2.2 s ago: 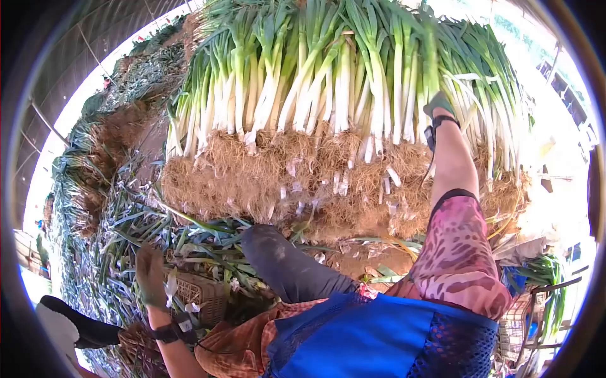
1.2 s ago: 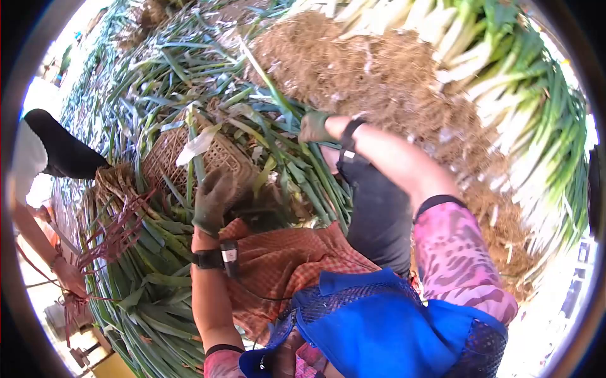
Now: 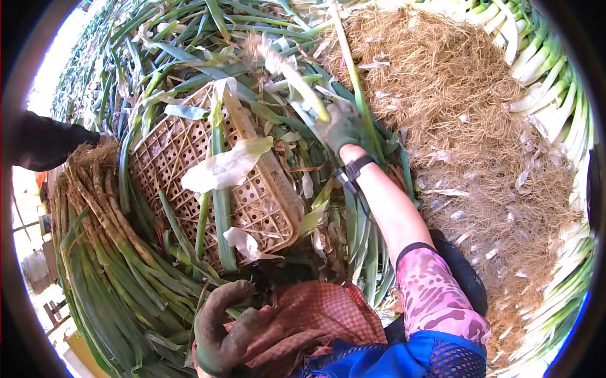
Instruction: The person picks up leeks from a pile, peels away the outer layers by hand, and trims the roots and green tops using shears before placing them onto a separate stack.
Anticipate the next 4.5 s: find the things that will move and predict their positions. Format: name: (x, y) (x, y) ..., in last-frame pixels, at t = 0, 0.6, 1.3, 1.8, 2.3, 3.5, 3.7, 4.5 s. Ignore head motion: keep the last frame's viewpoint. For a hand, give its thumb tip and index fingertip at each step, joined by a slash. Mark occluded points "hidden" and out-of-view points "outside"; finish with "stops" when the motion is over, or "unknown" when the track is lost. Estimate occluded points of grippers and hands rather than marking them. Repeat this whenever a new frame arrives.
pair of leeks with roots: (317, 109) (259, 182) outside outside (236, 359) (239, 363) (190, 377) outside
yellow-green outer leek leaves: hidden hidden hidden outside hidden hidden (386, 377) hidden
left hand: (249, 316)/(242, 287) (247, 305)/(216, 265) outside outside (262, 372)/(238, 344) (252, 367)/(232, 356) outside/(179, 367) outside
right hand: (321, 120)/(328, 112) (257, 209)/(269, 181) outside unknown

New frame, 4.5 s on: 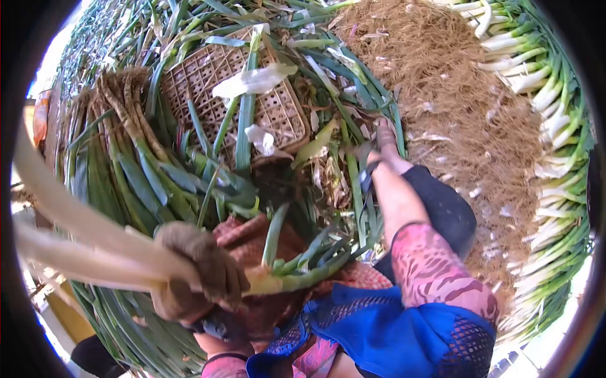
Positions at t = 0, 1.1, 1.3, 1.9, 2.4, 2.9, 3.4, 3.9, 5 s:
pair of leeks with roots: (185, 272) (239, 118) (222, 123) (191, 157) (183, 180) (277, 299) (331, 368) (257, 293) hidden
handful of leek leaf scraps: (358, 170) (328, 70) (324, 63) (248, 10) hidden hidden hidden hidden hidden
thin leek leaf strip: hidden hidden hidden hidden hidden hidden outside (406, 192) hidden
left hand: (173, 281)/(195, 231) (242, 110)/(247, 112) (226, 112)/(232, 115) (200, 145)/(212, 133) (143, 177)/(190, 131) (240, 368)/(280, 282) outside/(347, 340) (259, 307)/(252, 257) (519, 287)/(536, 244)
right hand: (338, 144)/(350, 135) (308, 101)/(339, 80) (316, 97)/(340, 76) outside (222, 193)/(209, 181) (315, 308)/(322, 256) outside (468, 99)/(462, 82) unknown

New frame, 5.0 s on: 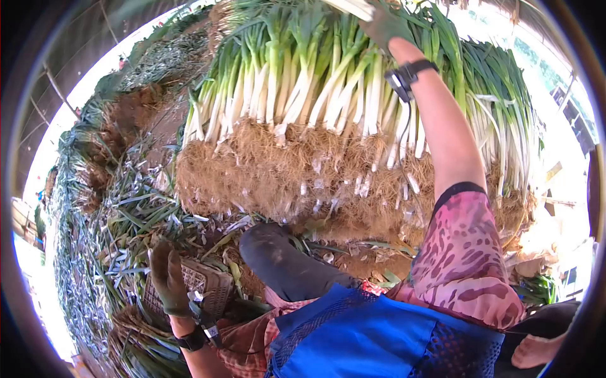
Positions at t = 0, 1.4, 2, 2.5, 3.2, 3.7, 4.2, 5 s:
metal trimming tool: hidden hidden (183, 229) (208, 373) (196, 315) (190, 311) (173, 300) (181, 291)
left hand: (172, 257)/(164, 243) (210, 331)/(208, 327) outside outside (165, 332)/(170, 325) (145, 315)/(151, 311) (150, 305)/(155, 301) (197, 352)/(200, 354)
right hand: (367, 26)/(372, 16) (303, 252)/(301, 249) (180, 233)/(178, 234) (214, 376)/(214, 375) (245, 316)/(250, 315) (231, 298)/(236, 296) (195, 280)/(199, 279) (190, 300)/(188, 292)

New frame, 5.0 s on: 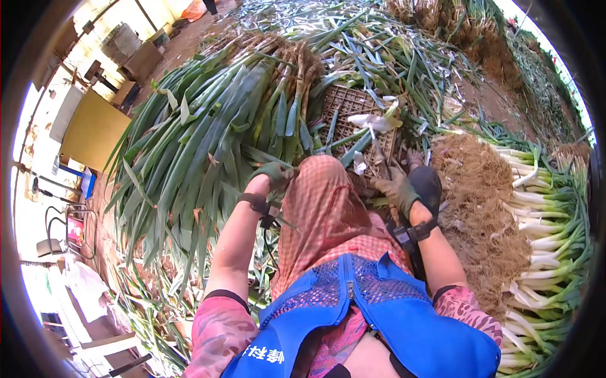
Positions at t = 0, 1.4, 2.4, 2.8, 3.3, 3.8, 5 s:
metal trimming tool: (383, 168) (377, 149) (368, 142) (374, 155) (383, 156) (413, 144) (363, 160)
bundle of unpeeled leeks: (208, 113) (225, 93) (238, 101) (279, 107) (251, 119) stops
loose green leek leaf: (276, 61) (276, 61) (276, 61) (278, 70) (281, 83) hidden hidden
left hand: (294, 169)/(288, 168) (228, 63)/(216, 69) (246, 69)/(238, 74) (314, 87)/(300, 78) (279, 76)/(274, 61) outside (266, 112)/(251, 99)
right hand: (374, 181)/(379, 174) (369, 160)/(376, 158) (363, 154)/(368, 153) (367, 164)/(367, 164) (377, 166)/(374, 162) (409, 159)/(401, 157) (357, 176)/(354, 177)

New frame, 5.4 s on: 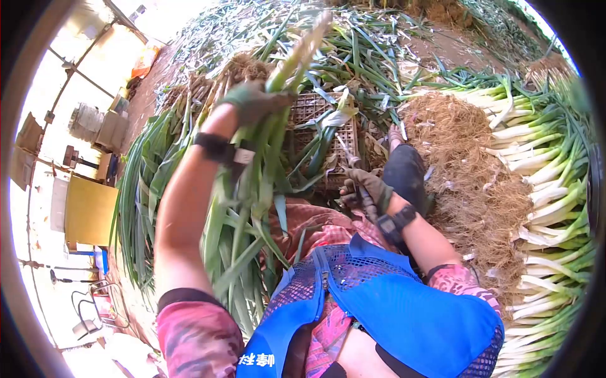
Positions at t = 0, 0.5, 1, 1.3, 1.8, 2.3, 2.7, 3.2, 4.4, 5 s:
metal trimming tool: (358, 180) (361, 189) (355, 190) (355, 192) (347, 184) (339, 187) (336, 185) (330, 143) (360, 155) hidden
pair of rootless leeks: (270, 104) (311, 169) (310, 177) (317, 177) (316, 176) (315, 174) (314, 177) (313, 174) (287, 148) (239, 74)
green outer leek sheath: hidden hidden hidden hidden hidden hidden hidden hidden (350, 146) (286, 136)
left hand: (294, 98)/(273, 110) (312, 168)/(310, 166) (319, 183)/(308, 183) (325, 176)/(325, 180) (322, 176)/(325, 180) (316, 166)/(314, 171) (315, 186)/(312, 182) (322, 176)/(312, 178) (298, 144)/(294, 145) (264, 79)/(269, 54)
right hand: (350, 171)/(347, 184) (358, 207)/(361, 207) (355, 207)/(358, 206) (356, 210)/(360, 211) (345, 198)/(355, 193) (340, 202)/(349, 196) (338, 200)/(349, 196) (327, 157)/(339, 157) (353, 140)/(351, 139) (279, 94)/(265, 66)

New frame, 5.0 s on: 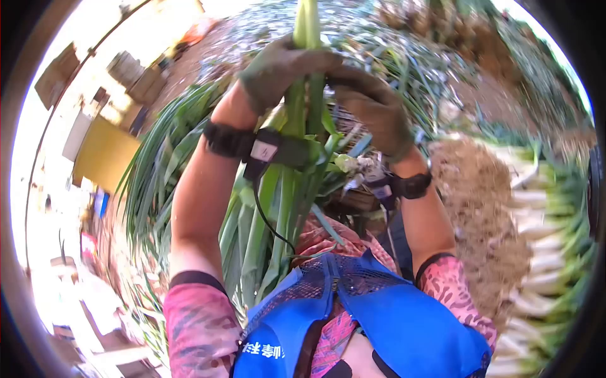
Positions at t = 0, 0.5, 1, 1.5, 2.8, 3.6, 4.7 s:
metal trimming tool: hidden hidden hidden hidden (378, 180) (369, 224) (370, 208)
pair of rootless leeks: (305, 71) (82, 246) (122, 357) hidden hidden hidden hidden
green outer leek sheath: (331, 142) (299, 211) (320, 196) (287, 225) hidden hidden hidden
single leek with roots: hidden hidden hidden hidden (322, 141) (344, 194) (347, 187)
leafy unpeeled leeks: hidden hidden hidden hidden (288, 144) (284, 168) (284, 168)
left hand: (326, 83)/(337, 62) (85, 234)/(85, 227) (122, 339)/(113, 338) (205, 224)/(198, 206) (330, 146)/(313, 145) (345, 204)/(348, 202) (357, 189)/(354, 186)
right hand: (337, 102)/(331, 72) (332, 210)/(327, 202) (366, 191)/(363, 183) (325, 235)/(314, 237) (366, 188)/(378, 185) (369, 244)/(372, 236) (368, 228)/(373, 221)

